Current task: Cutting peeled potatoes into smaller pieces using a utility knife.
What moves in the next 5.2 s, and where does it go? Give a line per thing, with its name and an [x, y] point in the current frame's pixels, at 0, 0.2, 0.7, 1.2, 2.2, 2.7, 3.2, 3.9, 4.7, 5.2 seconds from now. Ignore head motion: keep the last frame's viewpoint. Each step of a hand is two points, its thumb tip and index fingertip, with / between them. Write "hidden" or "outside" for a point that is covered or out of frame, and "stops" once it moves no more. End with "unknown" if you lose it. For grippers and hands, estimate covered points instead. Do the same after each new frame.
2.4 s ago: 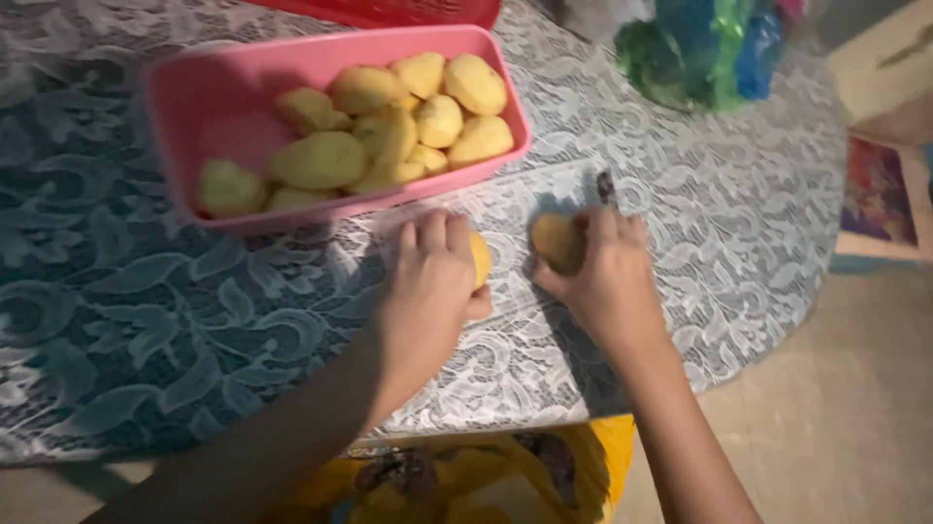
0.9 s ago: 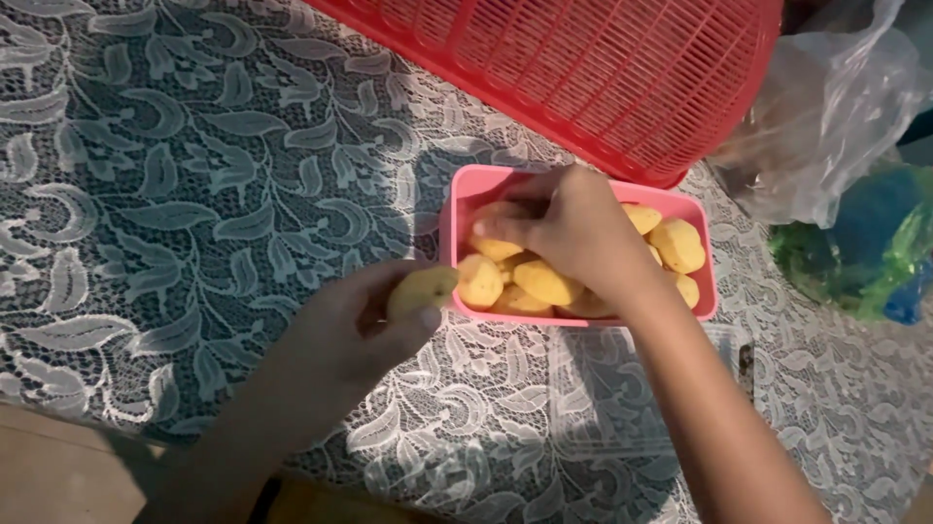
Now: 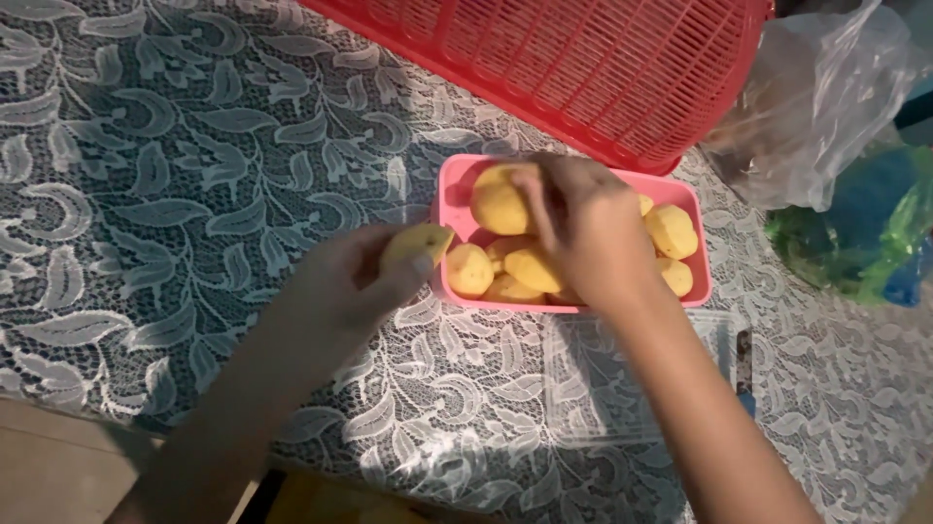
blue utility knife: [745, 381] [745, 381] [745, 381] [745, 381] [745, 381] [745, 381] [745, 381] [745, 381] [745, 381] [766, 407]
peeled potato half: [415, 247] [410, 242] [419, 220] [408, 204] [432, 178] [499, 209] [513, 218] [562, 176] [555, 193] [603, 256]
peeled potato wedge: [499, 183] [492, 186] [496, 191] [473, 199] [471, 189] stops
peeled potato wedge: [500, 211] [491, 220] [467, 220] stops
left hand: [427, 265]/[438, 249] [423, 256]/[428, 249] [436, 234]/[439, 226] [412, 164]/[434, 171] [423, 138]/[444, 159] [492, 147]/[519, 192] [538, 159]/[479, 103] [558, 194]/[552, 158] [546, 209]/[533, 221] [587, 281]/[566, 282]
right hand: [509, 182]/[522, 166] [527, 182]/[539, 162] [536, 178]/[540, 169] [471, 203]/[475, 181] [514, 174]/[509, 159] [499, 230]/[489, 166] [521, 211]/[502, 181] [579, 168]/[549, 154] [584, 186]/[549, 185] [717, 259]/[685, 254]

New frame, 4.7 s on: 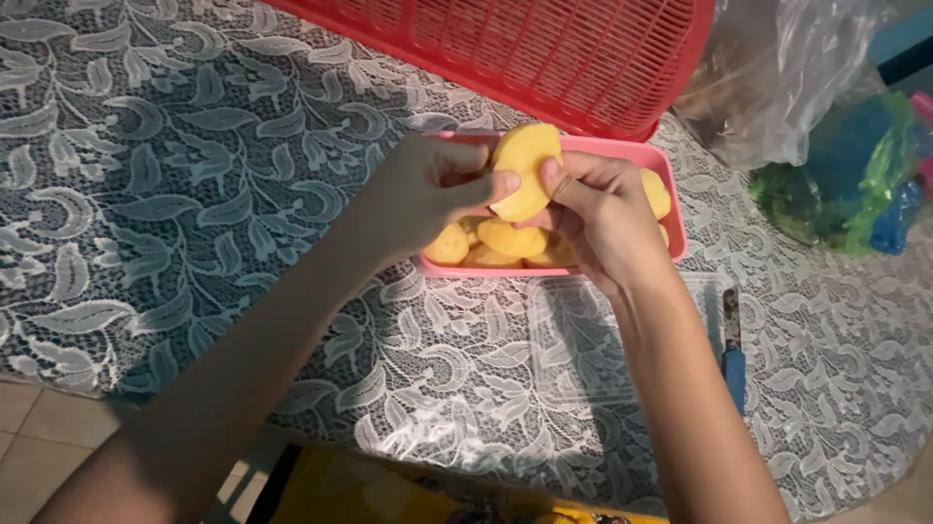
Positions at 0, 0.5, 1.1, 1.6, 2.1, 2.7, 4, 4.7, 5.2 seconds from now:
blue utility knife: [733, 357] [761, 378] [783, 394] [736, 393] [701, 418] [696, 428] [687, 436] [692, 422] [656, 378]
peeled potato half: [523, 172] [574, 228] [612, 347] [639, 365] [642, 344] [628, 343] [626, 332] [628, 338] [632, 339]
left hand: [514, 187]/[506, 202] [556, 251]/[540, 256] [598, 343]/[570, 336] [638, 383]/[625, 343] [633, 375]/[626, 320] [623, 373]/[597, 320] [622, 365]/[605, 313] stops
right hand: [549, 162]/[519, 165] [685, 220]/[658, 220] [761, 418]/[758, 430] [718, 416]/[712, 400] [699, 446]/[682, 434] [688, 463]/[694, 421] [692, 472]/[686, 425] [687, 451]/[690, 411] [657, 412]/[658, 376]

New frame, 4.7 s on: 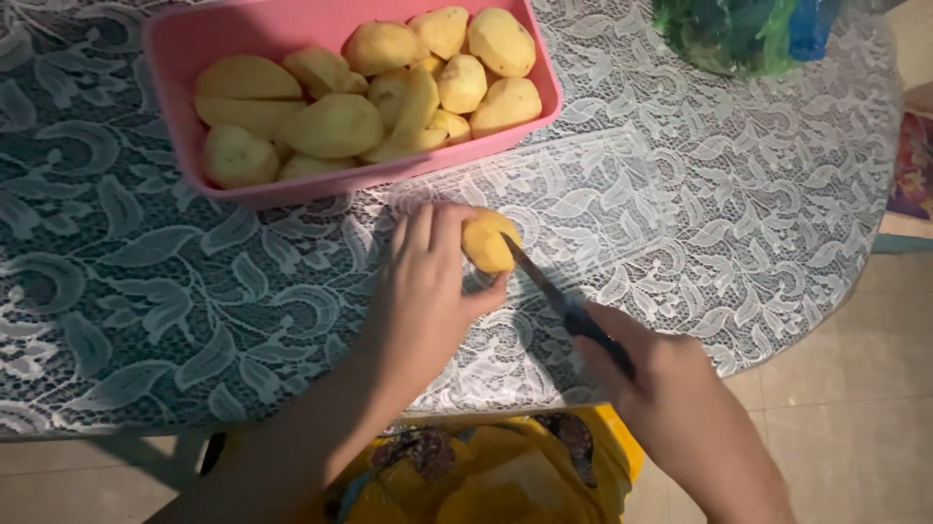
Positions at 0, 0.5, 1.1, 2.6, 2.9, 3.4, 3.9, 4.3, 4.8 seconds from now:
blue utility knife: [577, 317] [534, 279] [591, 338] [551, 219] stops
peeled potato half: [490, 240] [493, 239] [492, 241] [237, 51] [252, 78] stops
peeled potato slice: hidden hidden [519, 246] [350, 39] [241, 42] stops
small round peeled potato: [462, 83] [462, 83] [462, 83] [462, 83] [462, 83] [462, 83] [368, 66] [336, 22] [336, 22]
left hand: [505, 277]/[470, 218] [506, 276]/[473, 222] [507, 274]/[469, 221] [264, 88]/outside [131, 92]/[95, 4] [120, 118]/[124, 115] [235, 159]/[203, 163] [261, 152]/[260, 146] [237, 160]/[244, 141]
right hand: [575, 349]/[580, 306] [542, 314]/[545, 276] [593, 369]/[597, 344] [358, 63]/[375, 23] [301, 79]/[298, 43] [234, 139]/[272, 132] [342, 65]/outside [355, 10]/outside [445, 43]/[469, 28]

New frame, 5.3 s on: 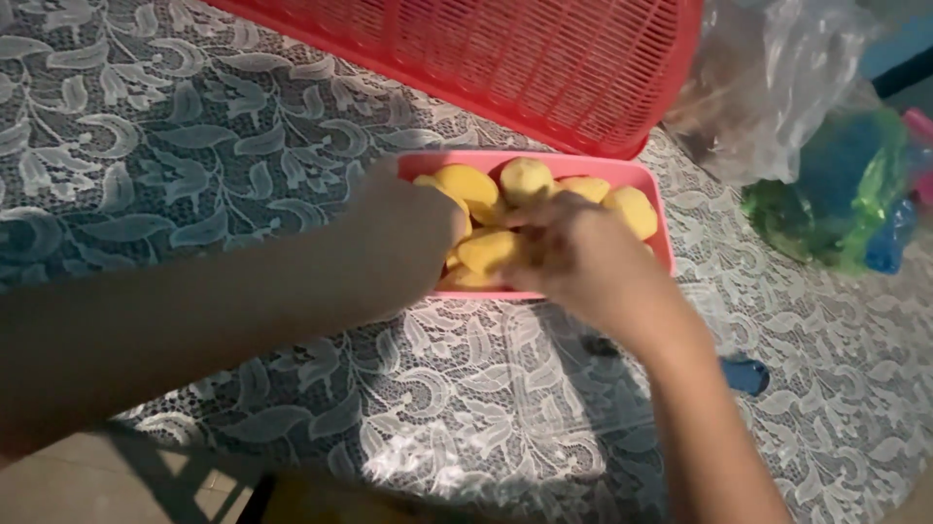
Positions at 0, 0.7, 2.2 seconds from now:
round peeled potato: hidden [416, 229] [515, 191]
oval peeled potato piece: [490, 252] [516, 232] [531, 243]
left hand: [417, 249]/[418, 249] [431, 260]/[398, 229] [483, 254]/[496, 227]
right hand: [505, 278]/[504, 230] [506, 272]/[518, 198] [605, 279]/[582, 251]

